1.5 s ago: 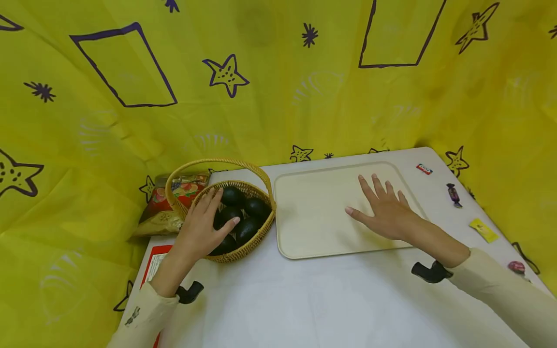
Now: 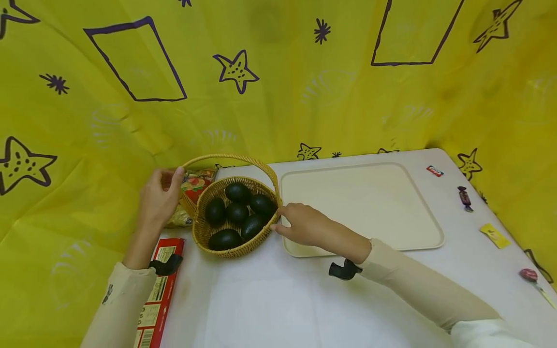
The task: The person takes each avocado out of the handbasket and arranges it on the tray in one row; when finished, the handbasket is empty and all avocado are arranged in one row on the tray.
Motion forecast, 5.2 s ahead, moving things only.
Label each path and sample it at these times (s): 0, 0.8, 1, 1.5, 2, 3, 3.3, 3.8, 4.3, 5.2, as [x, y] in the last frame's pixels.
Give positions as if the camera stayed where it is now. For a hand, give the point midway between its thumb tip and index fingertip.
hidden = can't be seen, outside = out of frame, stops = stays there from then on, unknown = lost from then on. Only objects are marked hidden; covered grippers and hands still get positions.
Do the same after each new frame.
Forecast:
dark green avocado: [237, 214] [237, 214] [237, 214] [237, 214] [232, 215] [233, 216] [232, 211] [242, 213] [289, 213] [300, 201]
right hand: [279, 222] [247, 213] [244, 212] [239, 212] [238, 216] [240, 222] [235, 214] [248, 213] [294, 216] [305, 202]

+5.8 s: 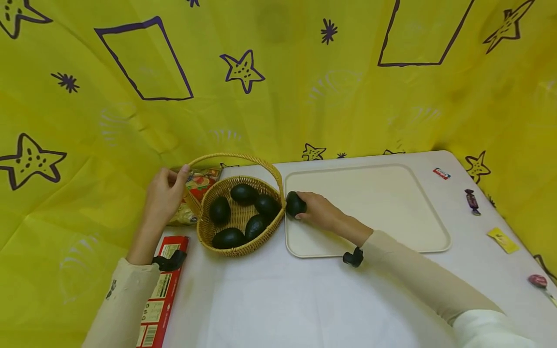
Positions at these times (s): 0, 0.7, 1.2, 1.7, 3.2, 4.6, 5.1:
right hand: [300, 204] [303, 205] [289, 213] [256, 215] [220, 215] [223, 215] [223, 211]

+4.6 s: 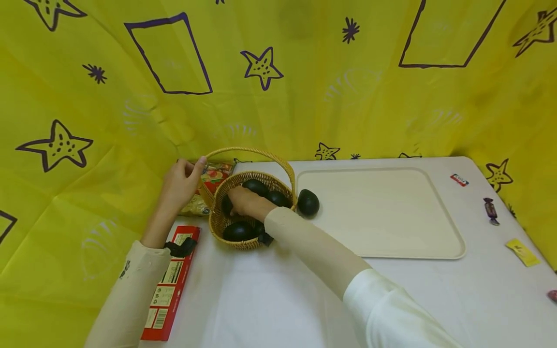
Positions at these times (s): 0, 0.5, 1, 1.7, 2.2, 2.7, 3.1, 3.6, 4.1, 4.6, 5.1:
dark green avocado: [227, 204] [231, 201] [240, 202] [273, 211] [317, 211] [336, 199] [333, 200] [329, 201] [329, 201] [331, 202] [335, 200]
right hand: [235, 210] [236, 205] [244, 201] [279, 212] [326, 212] [344, 200] [341, 200] [336, 201] [335, 201] [337, 200] [339, 197]

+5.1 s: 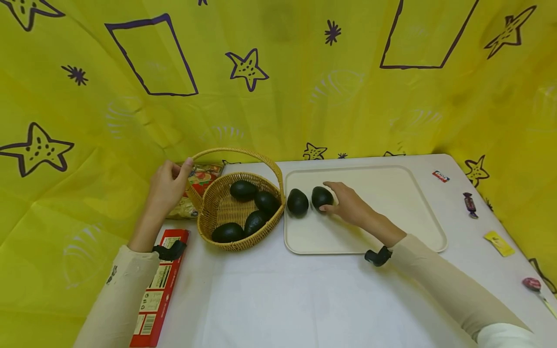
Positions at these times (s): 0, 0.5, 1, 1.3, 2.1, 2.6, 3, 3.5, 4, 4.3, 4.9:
right hand: [327, 195] [310, 201] [273, 213] [247, 215] [226, 232] [225, 231] [223, 233] [227, 235] [224, 235] [228, 236] [232, 235]

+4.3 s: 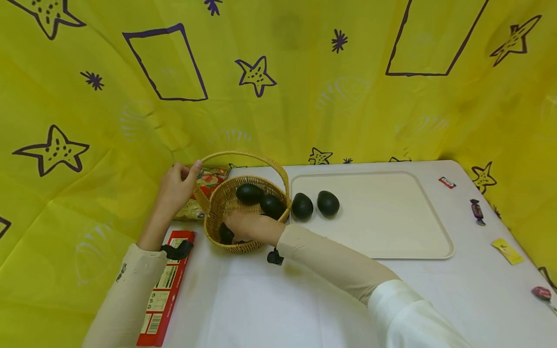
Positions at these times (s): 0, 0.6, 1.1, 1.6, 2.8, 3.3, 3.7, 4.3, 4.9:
dark green avocado: [226, 233] [229, 230] [234, 222] [251, 215] [355, 196] [354, 202] [351, 202] [345, 204] [342, 203]
right hand: [234, 237] [238, 237] [239, 225] [255, 213] [363, 196] [360, 201] [357, 202] [356, 202] [332, 206]

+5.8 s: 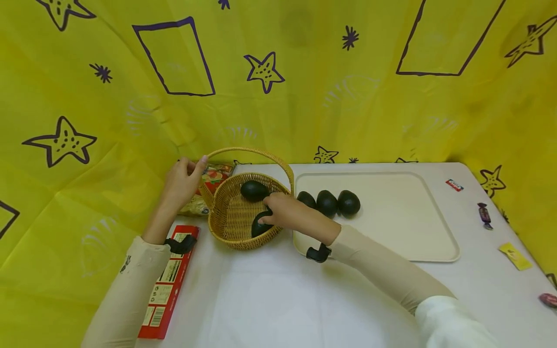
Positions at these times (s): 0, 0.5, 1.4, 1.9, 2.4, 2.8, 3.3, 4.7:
dark green avocado: [260, 225] [260, 225] [257, 226] [253, 220] [253, 218] stops
right hand: [268, 219] [265, 224] [265, 222] [254, 215] [257, 220] stops

